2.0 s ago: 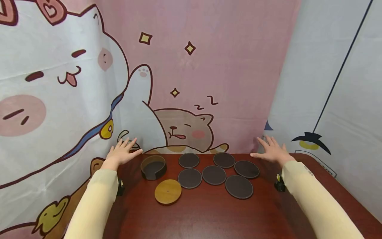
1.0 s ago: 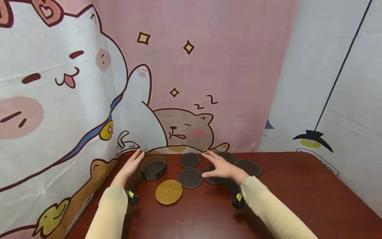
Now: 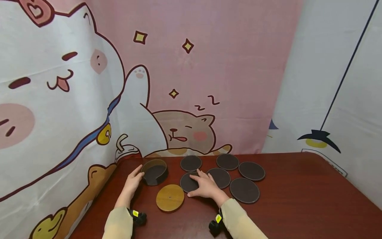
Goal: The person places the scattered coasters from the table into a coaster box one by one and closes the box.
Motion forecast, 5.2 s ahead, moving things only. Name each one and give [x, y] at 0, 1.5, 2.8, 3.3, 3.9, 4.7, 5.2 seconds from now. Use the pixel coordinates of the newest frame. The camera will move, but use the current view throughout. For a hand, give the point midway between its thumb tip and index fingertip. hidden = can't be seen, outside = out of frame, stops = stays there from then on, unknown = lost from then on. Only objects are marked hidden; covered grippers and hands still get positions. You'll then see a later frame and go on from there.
dark round coaster: [190, 183] [191, 183] [193, 170] [188, 161] [179, 156] [164, 163] [156, 171]
right hand: [193, 185] [193, 183] [196, 173] [190, 163] [182, 157] [166, 165] [158, 172]

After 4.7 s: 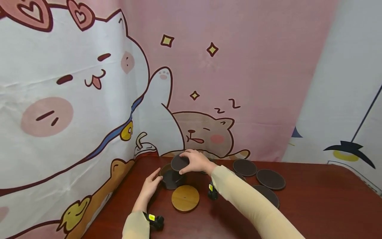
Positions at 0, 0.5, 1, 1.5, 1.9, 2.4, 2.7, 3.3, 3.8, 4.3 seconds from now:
dark round coaster: [181, 163] [173, 171] [171, 175] stops
right hand: [183, 165] [175, 172] [173, 176] [175, 177] [201, 173] [251, 191] [260, 199] [262, 200] [260, 195] [261, 193]

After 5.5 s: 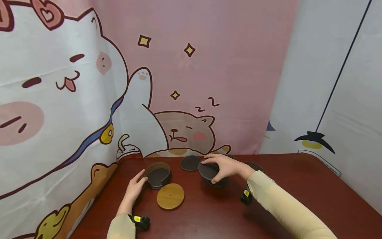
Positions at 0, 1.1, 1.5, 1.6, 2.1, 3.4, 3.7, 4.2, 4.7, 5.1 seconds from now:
dark round coaster: [209, 170] [171, 172] [166, 173] [162, 173] [156, 177] stops
dark round coaster: [218, 181] [218, 181] [218, 181] [218, 181] [218, 181] [218, 181] [218, 181] [216, 182] [216, 178] [217, 171]
right hand: [211, 172] [172, 175] [168, 176] [165, 176] [159, 178] [217, 180] [217, 182] [216, 186] [216, 183] [217, 176]

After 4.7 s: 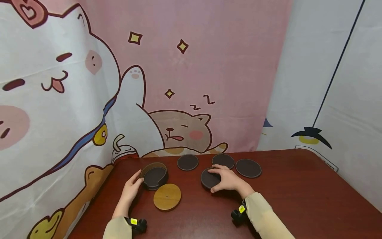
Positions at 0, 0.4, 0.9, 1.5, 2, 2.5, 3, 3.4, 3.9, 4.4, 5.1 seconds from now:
dark round coaster: [212, 178] [212, 171] [205, 168] [192, 158] [183, 163] [176, 164] [166, 169] [159, 172] [152, 176] stops
right hand: [213, 181] [213, 174] [206, 170] [194, 161] [185, 165] [178, 167] [168, 170] [162, 174] [155, 178] [159, 172] [186, 164]

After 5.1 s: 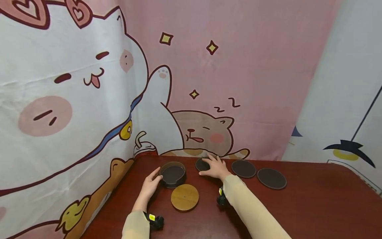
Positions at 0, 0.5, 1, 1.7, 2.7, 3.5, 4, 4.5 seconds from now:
dark round coaster: [205, 165] [206, 165] [207, 167] [211, 160] [205, 164] [181, 170] [173, 172] [171, 174]
right hand: [205, 166] [206, 168] [208, 170] [213, 165] [207, 170] [184, 175] [177, 177] [173, 180]

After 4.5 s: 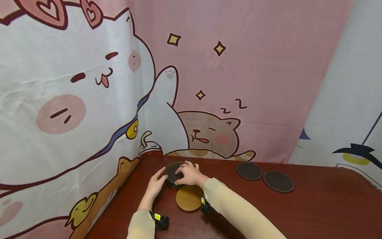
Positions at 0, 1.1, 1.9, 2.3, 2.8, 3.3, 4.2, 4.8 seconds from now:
dark round coaster: [278, 181] [278, 181] [276, 179] [275, 179] [276, 180] [277, 170] [266, 164] [246, 152]
right hand: [179, 180] [260, 174] [278, 181] [278, 182] [278, 181] [278, 173] [268, 168] [248, 154]

